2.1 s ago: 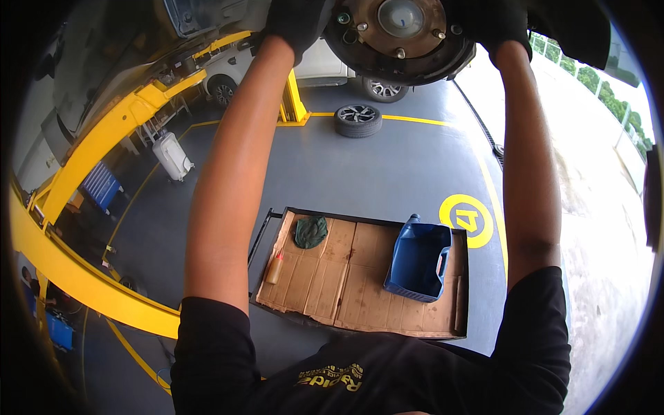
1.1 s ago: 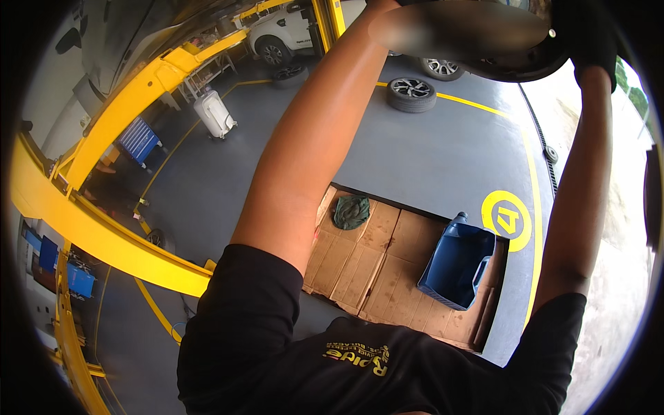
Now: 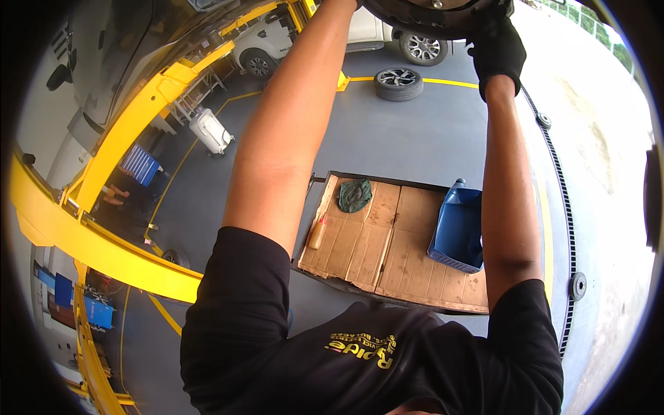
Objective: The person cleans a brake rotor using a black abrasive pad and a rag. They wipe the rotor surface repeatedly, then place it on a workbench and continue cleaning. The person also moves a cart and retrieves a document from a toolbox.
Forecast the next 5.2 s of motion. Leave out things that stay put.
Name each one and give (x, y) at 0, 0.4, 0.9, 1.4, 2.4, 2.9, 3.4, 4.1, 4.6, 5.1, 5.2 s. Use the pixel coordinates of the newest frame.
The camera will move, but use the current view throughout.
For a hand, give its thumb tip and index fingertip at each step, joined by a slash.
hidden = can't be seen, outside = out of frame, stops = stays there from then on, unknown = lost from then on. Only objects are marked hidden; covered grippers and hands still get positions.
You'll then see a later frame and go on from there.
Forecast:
black abrasive sheet: (488, 17) (455, 106) (479, 272) (533, 162) hidden hidden hidden hidden hidden (539, 240) (558, 245)
cardboard-topped black cart: (394, 243) (394, 243) (394, 243) (394, 243) (420, 256) (418, 253) (407, 251) (404, 246) (405, 245) (364, 239) (364, 239)
left hand: outside (350, 8)/outside (465, 273)/(477, 260) (530, 190)/(529, 152) (516, 22)/outside (520, 10)/outside outside (532, 45)/(536, 19) (496, 97)/(493, 74) (540, 240)/(537, 234) (559, 248)/(558, 247)
right hand: (483, 14)/(481, 13) (458, 102)/(449, 96) (483, 273)/(475, 266) (520, 265)/(509, 258) (508, 264)/(500, 270) (504, 261)/(496, 265) (497, 263)/(496, 263) (496, 269)/(492, 268) (501, 275)/(497, 274) (561, 259)/(551, 258) (574, 261)/(565, 258)

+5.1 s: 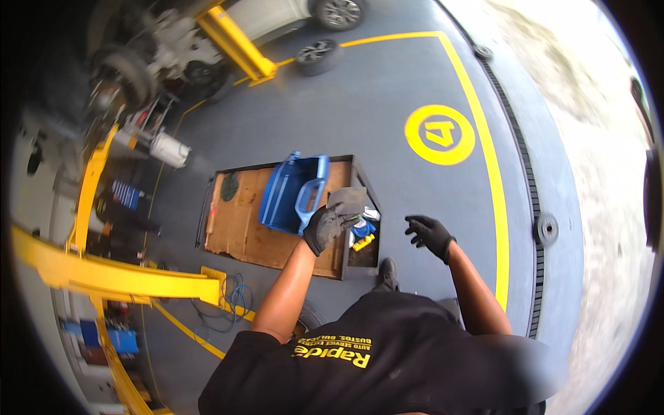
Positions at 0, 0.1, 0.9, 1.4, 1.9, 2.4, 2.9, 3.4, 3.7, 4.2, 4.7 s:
black abrasive sheet: (348, 202) (395, 203) (578, 230) (604, 201) (578, 205) (577, 199) (540, 230) (533, 229) (528, 240) (532, 230) (533, 231)
round metal brake drum: (546, 229) (546, 229) (546, 229) (546, 229) (539, 219) stops
left hand: (340, 203)/(351, 195) (390, 208)/(403, 205) (579, 236)/(579, 238) (588, 226)/(581, 227) (550, 224)/(543, 220) (542, 212)/(539, 216) (535, 216)/(534, 214) (539, 220)/(532, 216) (539, 219)/(533, 212) stops
right hand: (411, 221)/(406, 219) (440, 222)/(433, 217) (577, 242)/(577, 234) (603, 200)/(603, 205) (580, 201)/(579, 201) (579, 197)/(577, 196) (542, 229)/(540, 229) (535, 235)/(531, 231) (530, 244)/(526, 238) (533, 236)/(530, 232) (533, 236)/(530, 231)

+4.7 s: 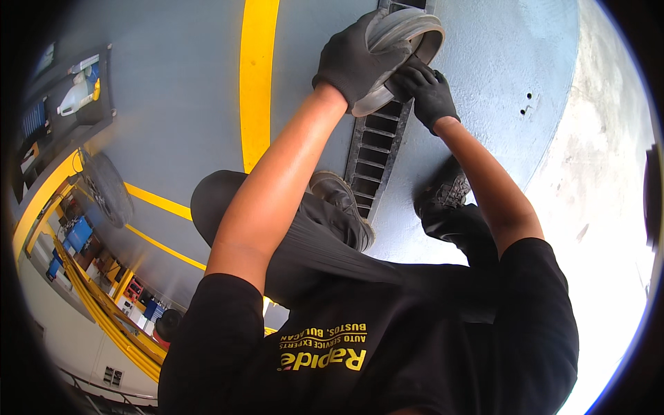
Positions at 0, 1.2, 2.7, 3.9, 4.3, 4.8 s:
black abrasive sheet: (403, 81) (370, 105) (371, 101) (419, 74) (405, 90) (401, 92)
round metal brake drum: (395, 60) (395, 55) (387, 55) (401, 43) (402, 63) (407, 57)
left hand: (403, 51)/(383, 13) (389, 34)/(376, 2) (376, 39)/(359, 4) (366, 64)/(350, 23) (409, 52)/(408, 21) (411, 51)/(404, 18)
right hand: (399, 97)/(389, 79) (382, 116)/(371, 92) (383, 109)/(368, 92) (418, 89)/(405, 75) (405, 97)/(391, 81) (405, 97)/(389, 85)

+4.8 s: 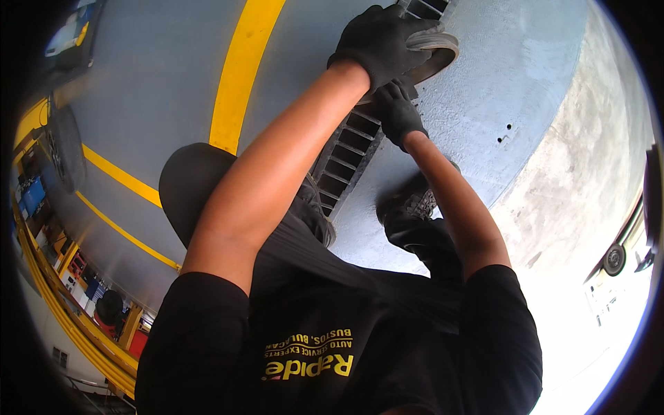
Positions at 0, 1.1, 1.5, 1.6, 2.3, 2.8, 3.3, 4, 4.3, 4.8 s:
black abrasive sheet: (392, 93) (410, 91) (404, 91) (379, 98) (336, 86) (433, 59) (351, 102) (397, 100) (412, 93) (415, 90)
round metal brake drum: (409, 60) (420, 63) (419, 64) (415, 63) (381, 67) (393, 60) (389, 66) (395, 74) (406, 66) (397, 81)
left hand: (424, 54)/(427, 22) (426, 64)/(432, 25) (437, 57)/(441, 23) (430, 55)/(433, 20) (354, 75)/(360, 35) (391, 37)/outside (384, 37)/(391, 9) (407, 54)/(414, 30) (419, 46)/(433, 23) (411, 46)/(429, 22)
right hand: (395, 99)/(381, 83) (398, 99)/(392, 87) (389, 98)/(385, 82) (379, 102)/(375, 85) (343, 94)/(339, 82) (421, 71)/(407, 61) (356, 112)/(345, 94) (374, 110)/(368, 98) (410, 107)/(398, 90) (421, 107)/(403, 84)

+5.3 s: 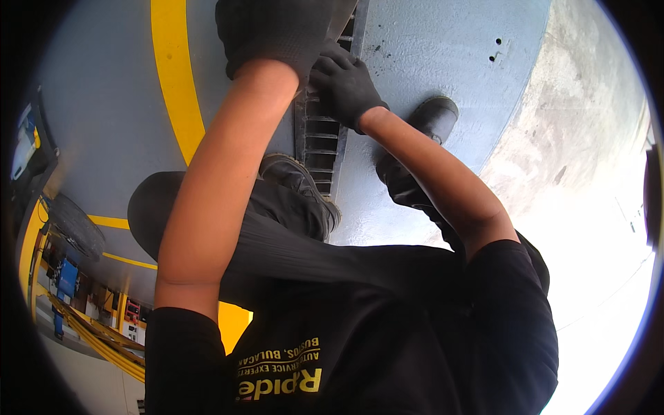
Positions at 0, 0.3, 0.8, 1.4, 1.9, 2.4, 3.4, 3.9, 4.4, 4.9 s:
black abrasive sheet: (324, 62) (331, 52) (346, 23) (338, 12) outside (298, 46) (325, 22) (324, 37) (309, 39) (331, 1)
round metal brake drum: (327, 21) (315, 19) (313, 15) (311, 4) (299, 6) (303, 11) (307, 13) (315, 13) stops
right hand: (325, 79)/(304, 59) (336, 64)/(314, 43) (345, 47)/(319, 33) (339, 5)/(342, 2) outside (307, 50)/(291, 45) (336, 34)/(318, 31) (322, 56)/(303, 51) (284, 55)/(275, 51) (302, 14)/(287, 9)

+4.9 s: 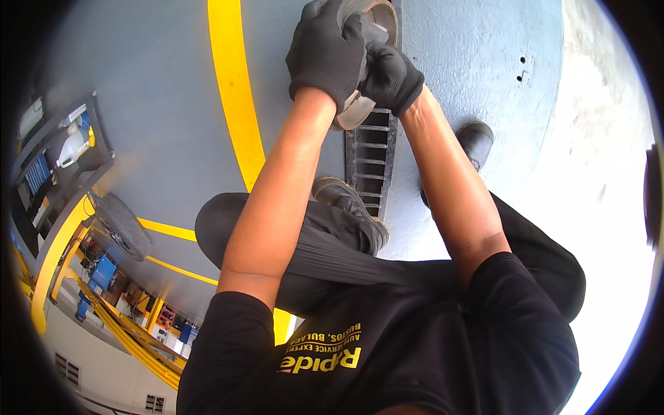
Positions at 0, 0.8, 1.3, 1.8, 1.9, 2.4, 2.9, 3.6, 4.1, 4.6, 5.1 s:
black abrasive sheet: (373, 41) (371, 72) (352, 89) (365, 71) (370, 68) (349, 87) (371, 85) (424, 42) (483, 76) (474, 82) hidden
round metal brake drum: (363, 58) (346, 64) (358, 55) (363, 46) (359, 49) (344, 68) (357, 61) (350, 68) (411, 102) (394, 149) outside
left hand: (353, 13)/outside (327, 99)/(288, 41) (355, 47)/(334, 4) (357, 35)/outside (357, 36)/outside (316, 90)/(292, 48) (367, 38)/(348, 7) (335, 46)/(346, 34) (441, 127)/(406, 79) (382, 99)/(397, 83) (165, 414)/(158, 400)
right hand: (350, 54)/(338, 48) (377, 78)/(365, 71) (346, 93)/(335, 81) (352, 80)/(347, 72) (360, 77)/(356, 66) (356, 87)/(351, 84) (367, 87)/(362, 81) (418, 48)/(409, 49) (477, 76)/(456, 74) (478, 86)/(459, 84) unknown

